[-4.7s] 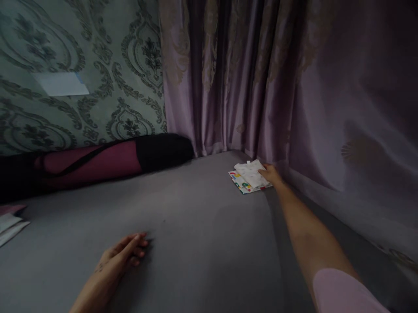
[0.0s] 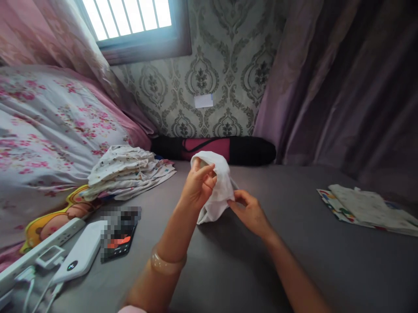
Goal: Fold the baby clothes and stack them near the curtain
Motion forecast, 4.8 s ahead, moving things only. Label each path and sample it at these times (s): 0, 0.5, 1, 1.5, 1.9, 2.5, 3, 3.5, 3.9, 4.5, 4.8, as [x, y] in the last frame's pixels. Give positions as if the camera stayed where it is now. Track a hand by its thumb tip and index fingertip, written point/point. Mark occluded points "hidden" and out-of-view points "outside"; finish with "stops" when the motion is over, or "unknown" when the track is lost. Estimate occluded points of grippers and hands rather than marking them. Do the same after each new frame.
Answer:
white long-sleeved baby shirt with bear print: [216, 187] [237, 205] [239, 209] [235, 215] [234, 216] [235, 213] [234, 211] [235, 213] [235, 213] [229, 206] [237, 210]
right hand: [231, 199]/[232, 200] [255, 191]/[263, 195] [263, 202]/[260, 197] [250, 200]/[245, 193] [243, 196]/[239, 190] [249, 191]/[246, 191] [256, 187]/[254, 187] [256, 188]/[255, 188] [254, 189]/[251, 188] [258, 181]/[254, 185] [272, 152]/[269, 161]

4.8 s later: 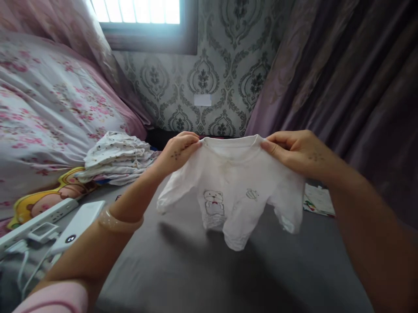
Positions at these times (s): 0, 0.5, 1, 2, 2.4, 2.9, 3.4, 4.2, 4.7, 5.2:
white long-sleeved baby shirt with bear print: [232, 186] [263, 189] [244, 189] [242, 185] [238, 165] [248, 182] [230, 230] [224, 216] [224, 210] [225, 211]
left hand: [203, 145]/[203, 147] [210, 142]/[210, 139] [215, 153]/[211, 158] [224, 144]/[222, 148] [217, 136]/[215, 138] [212, 133]/[212, 132] [208, 175]/[205, 179] [211, 182]/[209, 183] [211, 177]/[209, 177] [222, 190]/[217, 181]
right hand: [261, 144]/[258, 152] [285, 151]/[275, 156] [261, 167]/[259, 175] [256, 150]/[254, 156] [261, 141]/[260, 145] [276, 141]/[271, 146] [250, 179]/[252, 187] [240, 188]/[241, 190] [240, 183]/[243, 185] [227, 189]/[234, 183]

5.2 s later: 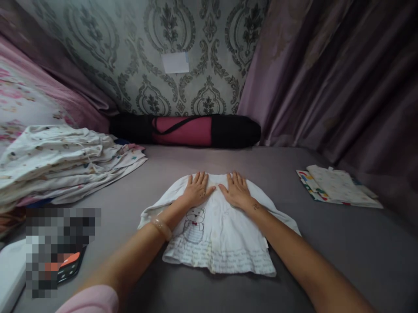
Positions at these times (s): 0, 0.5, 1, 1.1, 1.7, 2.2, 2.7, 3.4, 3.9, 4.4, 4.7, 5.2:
left hand: [214, 188]/[208, 175] [213, 187]/[209, 174] [243, 186]/[247, 184] [243, 187]/[246, 183] [251, 190]/[245, 180] [247, 181]/[245, 179] [246, 179]/[246, 179] [246, 178]/[243, 177] [266, 212]/[258, 205] [262, 203]/[260, 205] [264, 206]/[259, 204] [284, 299]/[272, 273]
right hand: [220, 185]/[229, 174] [268, 178]/[267, 183] [285, 232]/[284, 224] [292, 228]/[287, 217] [322, 218]/[309, 216] [310, 209]/[305, 216] [307, 206]/[307, 202] [315, 205]/[313, 204] [313, 209]/[309, 206] [275, 270]/[265, 261] [271, 283]/[264, 272] [312, 205]/[312, 199]

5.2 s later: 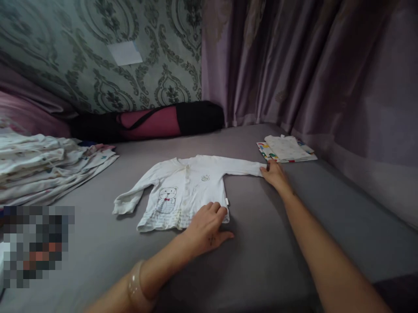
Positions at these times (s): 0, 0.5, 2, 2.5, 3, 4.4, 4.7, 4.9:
white long-sleeved baby shirt with bear print: [187, 191] [188, 191] [169, 191] [183, 189] [179, 188] stops
left hand: [232, 232]/[226, 218] [228, 224]/[229, 214] [95, 192]/[104, 189] [102, 187]/[102, 189] [101, 177]/[102, 178] [137, 177]/[131, 172] [130, 178]/[127, 172] [125, 179]/[125, 172]
right hand: [263, 166]/[265, 162] [255, 161]/[253, 158] [156, 171]/[163, 162] [154, 173]/[162, 163] [154, 174]/[161, 163] [153, 176]/[157, 165] stops

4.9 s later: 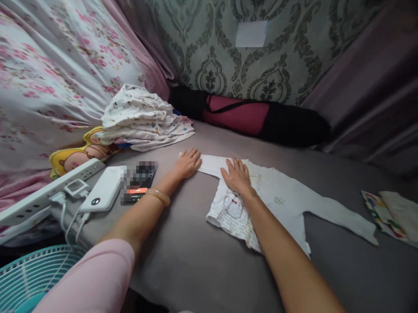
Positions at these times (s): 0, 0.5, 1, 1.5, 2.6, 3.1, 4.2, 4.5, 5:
left hand: [201, 160]/[200, 152] [226, 207]/[226, 199] [255, 246]/[248, 237] [265, 242]/[258, 238] [216, 219]/[216, 211] [213, 220]/[219, 216] [219, 219]/[223, 220] [212, 220]/[219, 220] [226, 209]/[224, 207]
right hand: [223, 169]/[228, 160] [252, 207]/[250, 205] [262, 247]/[260, 245] [275, 226]/[270, 226] [313, 259]/[320, 266] [309, 275]/[307, 268] [304, 268]/[301, 264] [311, 274]/[304, 267] [289, 230]/[279, 223]

